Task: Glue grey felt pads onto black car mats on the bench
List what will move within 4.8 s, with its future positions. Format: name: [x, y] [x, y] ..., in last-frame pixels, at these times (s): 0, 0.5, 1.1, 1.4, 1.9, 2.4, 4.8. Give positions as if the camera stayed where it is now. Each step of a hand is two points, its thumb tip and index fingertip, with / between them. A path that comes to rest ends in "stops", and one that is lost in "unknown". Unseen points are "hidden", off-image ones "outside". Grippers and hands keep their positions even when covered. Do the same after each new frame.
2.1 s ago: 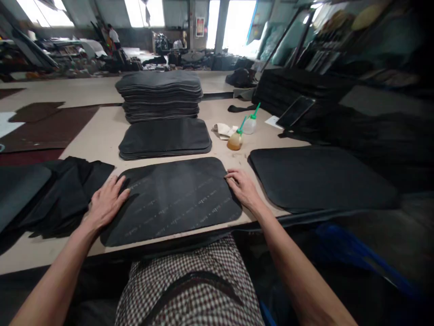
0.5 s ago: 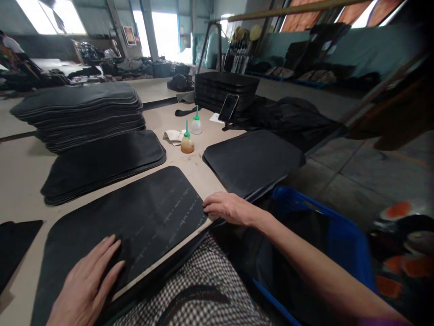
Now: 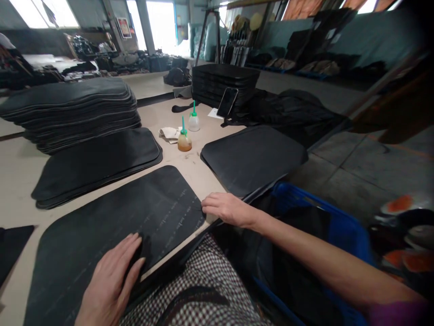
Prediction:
black mat with printed lettering: [112, 237] [112, 237] [113, 239] [113, 240] [133, 230] [138, 217] hidden
left hand: [140, 267]/[141, 241] [164, 260]/[166, 238] [167, 260]/[166, 237] [161, 261]/[162, 239] [70, 227]/[65, 212] [73, 225]/[67, 216] outside
right hand: [208, 212]/[204, 215] [213, 211]/[204, 214] [204, 223]/[203, 226] [211, 225]/[202, 227] [176, 174]/[176, 168] [171, 174]/[170, 165] unknown

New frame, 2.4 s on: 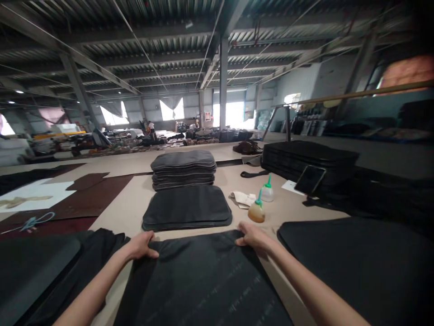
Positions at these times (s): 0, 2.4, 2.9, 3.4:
plain black mat sheet: hidden outside outside [189, 292]
left hand: [154, 255]/[153, 244] [47, 276]/[42, 270] outside [126, 271]/[128, 265]

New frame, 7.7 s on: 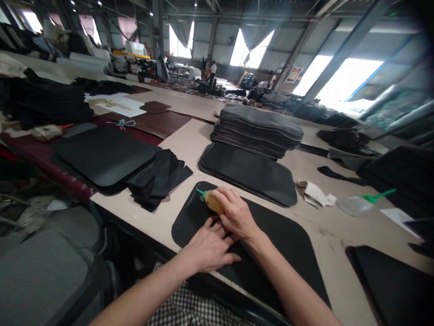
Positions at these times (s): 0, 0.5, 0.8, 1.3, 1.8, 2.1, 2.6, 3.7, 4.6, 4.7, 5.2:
amber glue bottle with green nozzle: [214, 201] [215, 229] [244, 194] [231, 179] [226, 174] [240, 178] [330, 216] outside [214, 236] [220, 236] [331, 284]
left hand: [243, 261]/[240, 237] [236, 259]/[238, 236] [245, 261]/[246, 234] [242, 254]/[245, 231] [241, 247]/[241, 224] [241, 246]/[242, 224] [239, 245]/[242, 226] [236, 246]/[238, 226] [159, 201]/[169, 191] [159, 203]/[168, 193] [212, 220]/[212, 208]
right hand: [226, 211]/[211, 194] [217, 239]/[218, 211] [254, 191]/[243, 190] [224, 181]/[233, 169] [219, 178]/[227, 166] [235, 183]/[241, 171] [321, 217]/[333, 207] outside [206, 242]/[218, 222] [210, 240]/[222, 221] [337, 284]/[331, 268]

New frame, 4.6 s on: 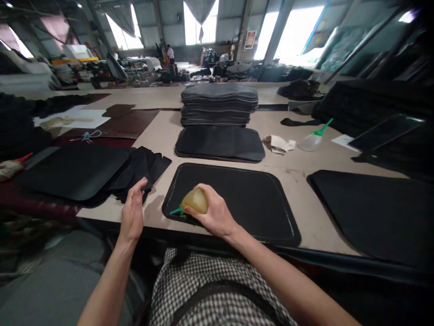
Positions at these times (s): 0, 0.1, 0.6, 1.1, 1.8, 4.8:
amber glue bottle with green nozzle: [194, 202] [199, 201] [277, 203] [313, 172] [381, 242] hidden
left hand: [137, 190]/[147, 181] [138, 192]/[147, 183] [195, 193]/[195, 184] [200, 204]/[196, 193] [199, 205]/[196, 193] [91, 291]/[88, 297]
right hand: [188, 209]/[194, 190] [191, 207]/[198, 189] [285, 199]/[285, 192] [313, 171]/[326, 164] [384, 244]/[390, 227] unknown

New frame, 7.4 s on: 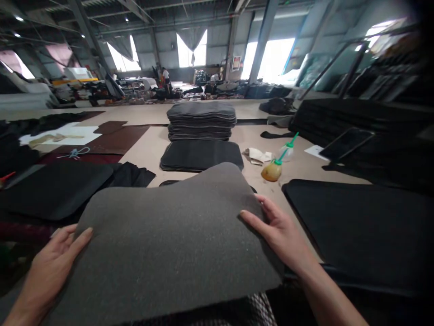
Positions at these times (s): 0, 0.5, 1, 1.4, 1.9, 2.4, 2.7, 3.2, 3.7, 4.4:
grey felt pad: [173, 244] [207, 209] [207, 213] [205, 214] [205, 214] [208, 219] [205, 218] [207, 219] [206, 212] [206, 211]
left hand: [91, 230]/[88, 228] [161, 194]/[158, 193] [161, 194]/[157, 193] [161, 200]/[157, 196] [159, 199]/[154, 195] [161, 199]/[157, 194] [160, 203]/[158, 198] [177, 211]/[176, 191] [188, 214]/[190, 195] [186, 214]/[189, 196]
right hand: [244, 212]/[242, 199] [254, 202]/[261, 193] [257, 207]/[266, 198] [252, 211]/[259, 200] [252, 210]/[260, 199] [248, 216]/[256, 196] [243, 222]/[243, 215] [243, 223]/[242, 217] [243, 213]/[240, 206] [230, 204]/[242, 190]

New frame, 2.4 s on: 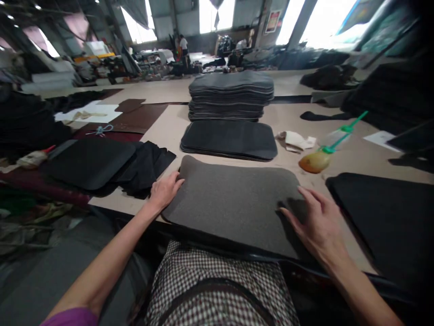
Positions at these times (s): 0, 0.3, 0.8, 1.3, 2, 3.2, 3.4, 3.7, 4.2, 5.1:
amber glue bottle with green nozzle: [315, 161] [315, 161] [315, 161] [315, 161] [315, 161] [297, 157] [292, 156] [254, 155] [208, 153] [203, 149]
grey felt pad: [234, 206] [230, 205] [232, 206] [231, 198] stops
left hand: [183, 181]/[178, 176] [182, 184]/[179, 179] [200, 195]/[200, 175] [210, 198]/[213, 180] [208, 198]/[212, 180] [208, 197]/[212, 180] [210, 196]/[213, 180] [216, 198]/[216, 180] [217, 193]/[216, 177] [219, 193]/[216, 176]
right hand: [284, 209]/[297, 187] [276, 214]/[274, 207] [273, 215]/[273, 208] [275, 205]/[271, 197] [261, 194]/[276, 179] unknown

